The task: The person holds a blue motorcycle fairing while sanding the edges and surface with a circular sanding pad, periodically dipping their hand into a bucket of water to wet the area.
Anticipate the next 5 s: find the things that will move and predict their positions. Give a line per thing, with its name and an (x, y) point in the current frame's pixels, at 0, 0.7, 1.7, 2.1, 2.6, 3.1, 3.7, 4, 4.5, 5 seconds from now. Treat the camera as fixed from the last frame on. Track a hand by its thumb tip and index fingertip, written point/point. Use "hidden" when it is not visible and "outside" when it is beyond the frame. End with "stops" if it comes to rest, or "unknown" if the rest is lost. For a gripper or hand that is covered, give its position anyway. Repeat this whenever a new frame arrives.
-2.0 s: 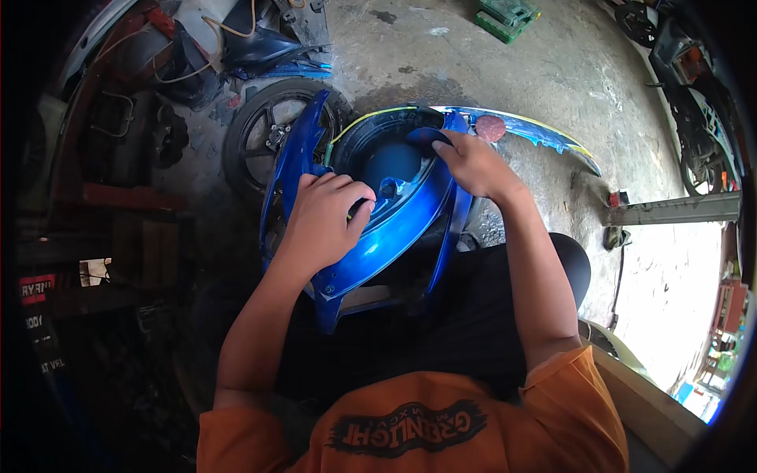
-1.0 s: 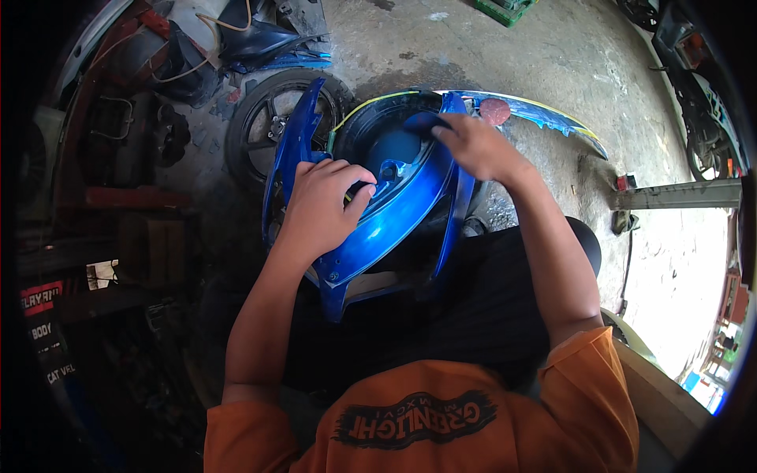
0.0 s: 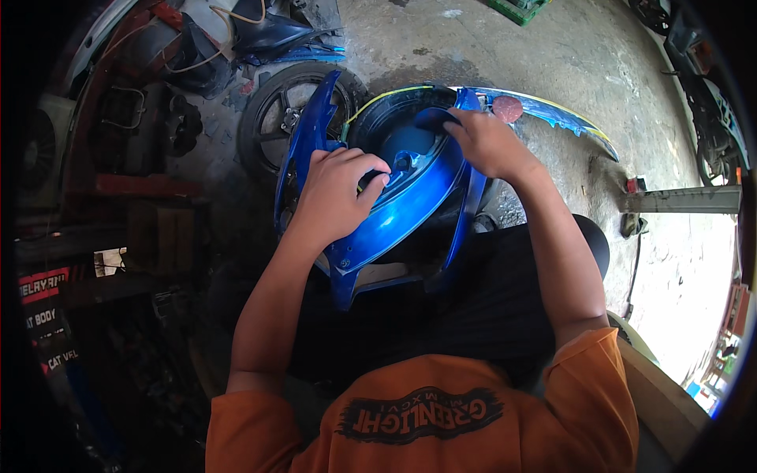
blue motorcycle fairing: (386, 210) (379, 205) (377, 209) (382, 196) stops
round blue sanding pad: (438, 119) (418, 159) (403, 193) (383, 237) (450, 166) (392, 225) (444, 165) (402, 203) (439, 164) (389, 226)
left hand: (382, 180)/(383, 176) (356, 154)/(357, 140) (363, 168)/(368, 152) (364, 161)/(369, 149) (371, 155)/(373, 144) stops
right hand: (449, 127)/(449, 113) (434, 164)/(427, 152) (436, 209)/(399, 185) (415, 253)/(370, 235) (458, 197)/(440, 163) (404, 244)/(386, 214) (449, 191)/(440, 160) (419, 227)/(403, 199) (436, 201)/(433, 169) (410, 242)/(392, 221)

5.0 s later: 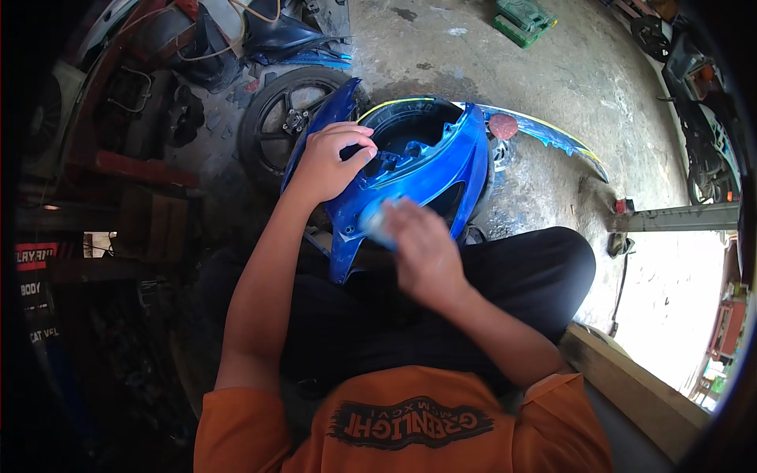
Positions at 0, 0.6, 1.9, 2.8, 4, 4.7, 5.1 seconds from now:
round blue sanding pad: (384, 223) (434, 174) (432, 184) (403, 190) (416, 171) (393, 193) (407, 187)
right hand: (403, 242)/(388, 219) (443, 197)/(437, 170) (455, 172)/(434, 173) (414, 210)/(405, 196) (425, 196)/(423, 182) (408, 212)/(405, 200) (419, 208)/(414, 196)

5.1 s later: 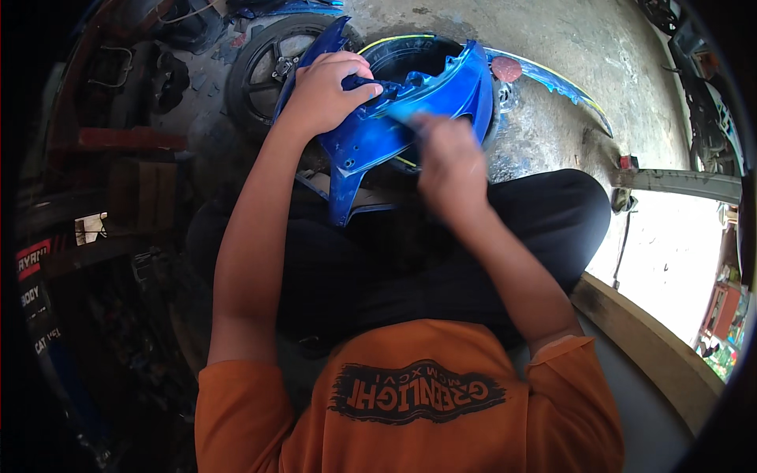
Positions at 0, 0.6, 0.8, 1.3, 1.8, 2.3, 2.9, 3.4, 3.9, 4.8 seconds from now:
blue motorcycle fairing: (383, 130) (376, 133) (365, 141) (350, 114) (342, 102) (330, 109) (335, 114) (323, 110) (351, 112) (372, 134)
round blue sanding pad: (412, 115) (499, 81) (518, 38) (502, 92) (490, 107) (485, 101) (485, 101) (485, 101) hidden hidden
small light-blue sandpaper piece: hidden hidden hidden hidden hidden hidden hidden (416, 122) (475, 81) (406, 99)
left hand: (373, 90)/(363, 80) (360, 95)/(350, 81) (344, 104)/(334, 90) (280, 108)/(273, 98) (265, 107)/(262, 96) (264, 108)/(259, 100) (275, 109)/(265, 101) (258, 110)/(249, 102) (311, 90)/(301, 81) (349, 86)/(348, 68)
right hand: (424, 139)/(419, 125) (506, 79)/(506, 84) (533, 33)/(520, 32) (506, 90)/(504, 80) (497, 110)/(501, 119) (508, 29)/(504, 40) (410, 134)/(409, 135) (410, 107)/(402, 113) (476, 72)/(469, 68) (418, 99)/(409, 83)

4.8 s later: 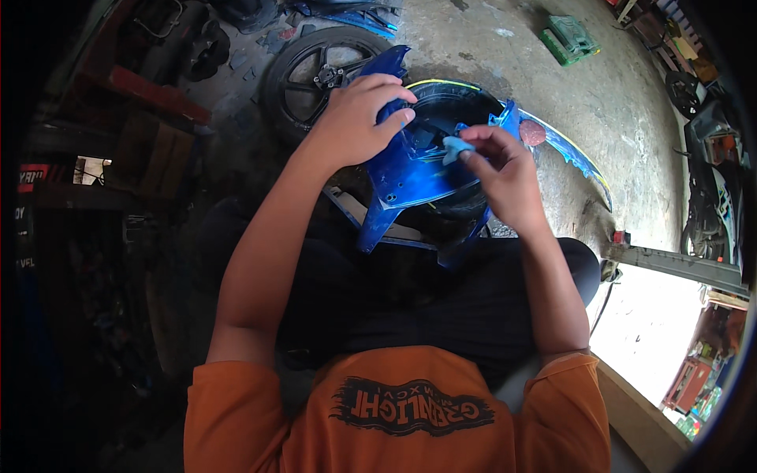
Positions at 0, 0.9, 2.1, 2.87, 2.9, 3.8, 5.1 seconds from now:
blue motorcycle fairing: (414, 171) (421, 174) (431, 167) (440, 169) (441, 170) (427, 174) (425, 174)
small light-blue sandpaper piece: (455, 149) (445, 143) (504, 155) (503, 157) (496, 155) (469, 137) (492, 122)
left hand: (406, 120)/(409, 103) (419, 131)/(415, 114) (432, 151)/(437, 127) (436, 154)/(447, 125) (437, 158)/(447, 123) (438, 181)/(432, 136) (450, 175)/(441, 132)
right hand: (466, 152)/(461, 135) (457, 150)/(456, 143) (501, 159)/(501, 151) (491, 162)/(492, 157) (496, 157)/(497, 152) (485, 161)/(478, 141) (503, 132)/(497, 122)

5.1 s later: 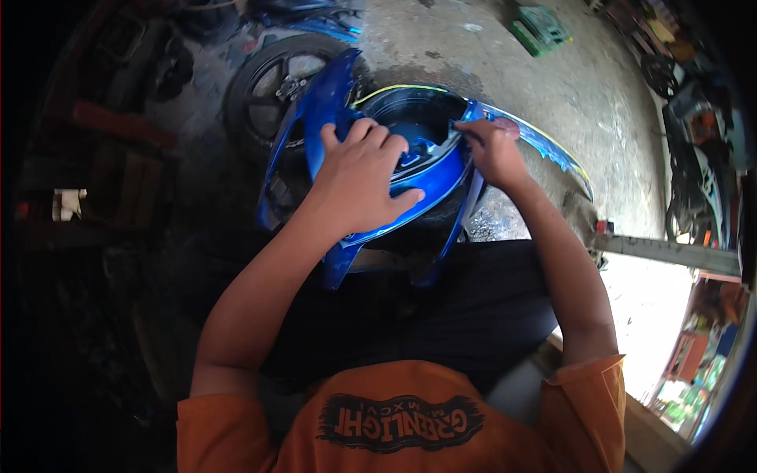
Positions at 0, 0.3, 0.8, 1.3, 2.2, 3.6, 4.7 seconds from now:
blue motorcycle fairing: (384, 195) (374, 196) (396, 187) (402, 185) (394, 192) (405, 186) hidden
small light-blue sandpaper piece: (455, 127) (452, 136) (448, 129) (456, 126) (431, 185) (469, 130) (473, 118)
left hand: (411, 193)/(398, 148) (404, 201)/(393, 158) (396, 202)/(385, 159) (398, 203)/(385, 157) (397, 198)/(386, 156) (395, 194)/(388, 152) unknown
right hand: (467, 137)/(461, 126) (465, 152)/(454, 141) (466, 141)/(455, 130) (462, 141)/(452, 132) (439, 194)/(429, 181) (477, 134)/(469, 124) (477, 129)/(471, 119)

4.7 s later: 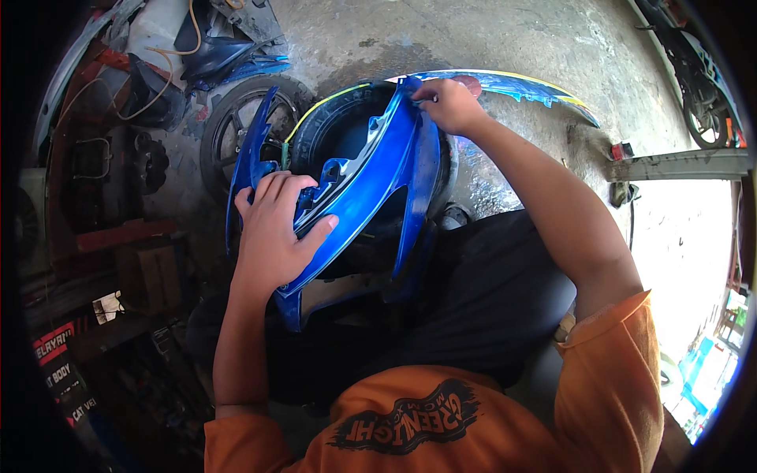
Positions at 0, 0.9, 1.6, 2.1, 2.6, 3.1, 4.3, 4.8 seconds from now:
blue motorcycle fairing: hidden (343, 210) (343, 212) (343, 209) (344, 202) (350, 200) stops
small light-blue sandpaper piece: (413, 95) (397, 97) (398, 110) (426, 117) (423, 136) (421, 134) hidden hidden
right hand: (420, 105)/(413, 97) (413, 102)/(404, 97) (403, 119)/(400, 118) (424, 126)/(425, 120) (430, 151)/(433, 143) (433, 157)/(437, 153) (423, 92)/(417, 84) (428, 91)/(424, 84)

